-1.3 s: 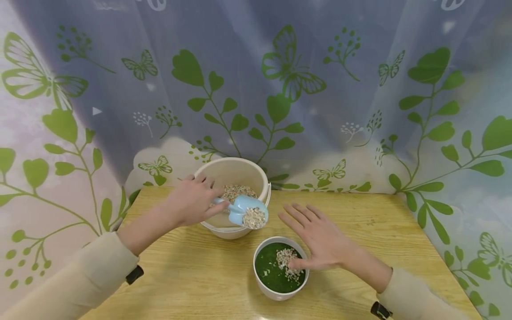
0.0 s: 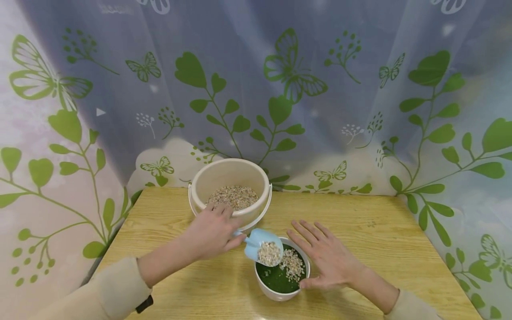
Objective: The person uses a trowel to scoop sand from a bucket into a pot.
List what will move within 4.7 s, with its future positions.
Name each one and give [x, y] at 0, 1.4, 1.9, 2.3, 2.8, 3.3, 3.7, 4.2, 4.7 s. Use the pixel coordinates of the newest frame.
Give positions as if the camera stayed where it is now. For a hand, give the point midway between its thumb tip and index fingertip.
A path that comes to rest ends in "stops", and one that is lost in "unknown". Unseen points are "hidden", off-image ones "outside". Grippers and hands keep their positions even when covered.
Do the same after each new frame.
light blue plastic trowel: [259, 244] [269, 256] [270, 256] [265, 251] [260, 243] [257, 240] [256, 238] [256, 240] [253, 234]
left hand: [243, 226] [254, 235] [256, 235] [251, 231] [245, 223] [245, 221] [241, 220] [240, 219] [239, 214]

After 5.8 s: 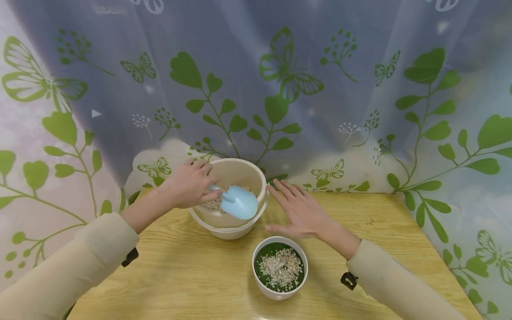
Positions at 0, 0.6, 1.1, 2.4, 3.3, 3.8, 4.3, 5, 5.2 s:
light blue plastic trowel: [234, 200] [225, 185] [225, 185] [228, 188] [230, 188] [233, 190] [234, 193] [237, 196] [238, 197]
left hand: [220, 186] [212, 173] [214, 173] [217, 178] [220, 178] [223, 180] [224, 183] [228, 187] [228, 186]
right hand: [267, 203] [259, 189] [259, 184] unknown

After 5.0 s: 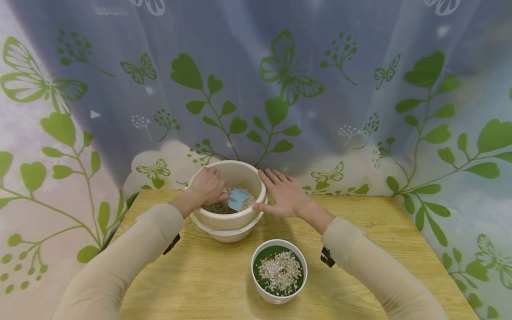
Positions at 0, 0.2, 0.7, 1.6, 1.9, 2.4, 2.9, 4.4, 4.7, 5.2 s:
light blue plastic trowel: [237, 198] [238, 199] [238, 198] [236, 194] [232, 192] [232, 192] [231, 192] [231, 190] [229, 191] [231, 195]
left hand: [228, 189] [228, 188] [228, 188] [226, 183] [223, 181] [221, 181] [221, 181] [218, 181] [216, 183] [215, 186]

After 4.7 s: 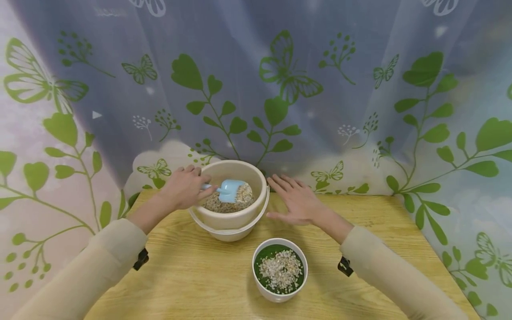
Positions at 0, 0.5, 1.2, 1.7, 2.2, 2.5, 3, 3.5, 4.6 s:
light blue plastic trowel: [230, 190] [231, 194] [242, 209] [250, 222] [253, 233] [254, 237] [255, 242] [256, 243] [259, 245]
left hand: [216, 182] [216, 186] [226, 198] [233, 210] [235, 218] [235, 221] [235, 227] [239, 227] [240, 231]
right hand: [266, 193] [273, 202] [280, 217] [285, 228] [285, 244] [287, 248] [288, 251] [288, 253] unknown

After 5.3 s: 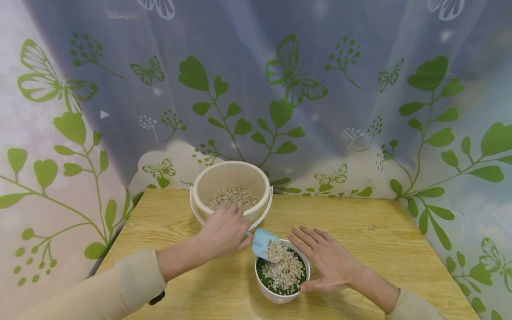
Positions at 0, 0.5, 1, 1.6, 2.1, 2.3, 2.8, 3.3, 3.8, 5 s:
light blue plastic trowel: [263, 244] [259, 243] [255, 242] [251, 243] [252, 242] [251, 242] [252, 237] [246, 222] [241, 204] [229, 192]
left hand: [245, 230] [241, 228] [236, 227] [234, 227] [233, 225] [232, 225] [233, 221] [231, 208] [224, 191] [215, 181]

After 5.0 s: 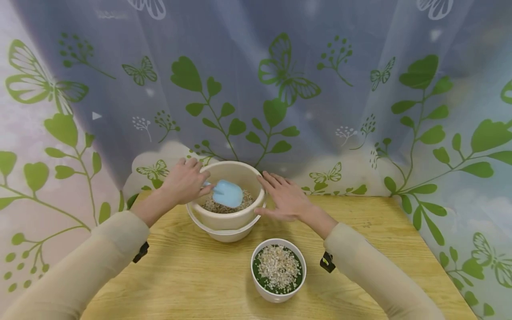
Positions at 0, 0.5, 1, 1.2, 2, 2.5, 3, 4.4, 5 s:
light blue plastic trowel: [224, 192] [219, 192] [215, 192] [215, 193] [216, 190] [219, 192] [222, 197] [227, 202] [228, 202]
left hand: [210, 181] [208, 179] [210, 177] [209, 178] [213, 174] [216, 177] [219, 183] [222, 190] [223, 190]

